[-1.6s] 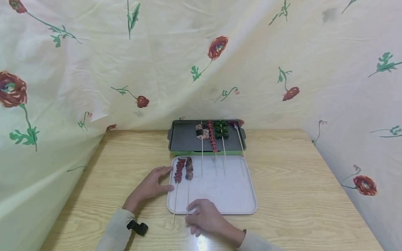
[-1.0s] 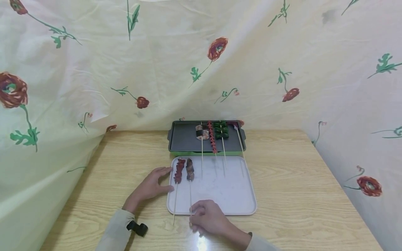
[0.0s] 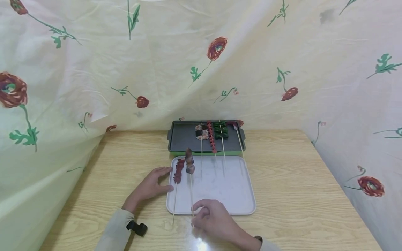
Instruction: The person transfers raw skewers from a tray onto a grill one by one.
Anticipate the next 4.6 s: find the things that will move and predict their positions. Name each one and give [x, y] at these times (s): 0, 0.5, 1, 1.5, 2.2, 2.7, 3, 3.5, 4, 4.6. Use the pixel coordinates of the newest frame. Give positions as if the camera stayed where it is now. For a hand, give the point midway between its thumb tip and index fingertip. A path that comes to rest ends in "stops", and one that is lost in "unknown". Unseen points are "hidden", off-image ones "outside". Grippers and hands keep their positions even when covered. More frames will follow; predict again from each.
brown meat skewer: [190, 166] [193, 148] [194, 135] stops
right hand: [200, 216] [201, 197] [200, 179] [198, 170] [198, 164] [196, 162] [196, 162] [197, 162] [200, 167] [192, 187]

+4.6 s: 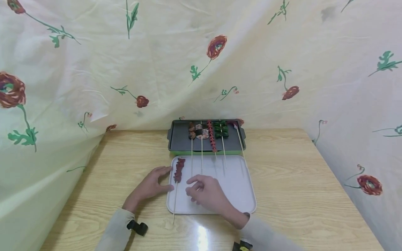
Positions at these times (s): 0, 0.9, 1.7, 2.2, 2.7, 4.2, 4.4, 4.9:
red meat skewer: [178, 174] [178, 174] [178, 174] [178, 174] [183, 174] [182, 129] stops
right hand: [193, 187] [182, 210] [178, 214] [179, 216] [186, 215] [189, 169] [190, 164] [191, 159]

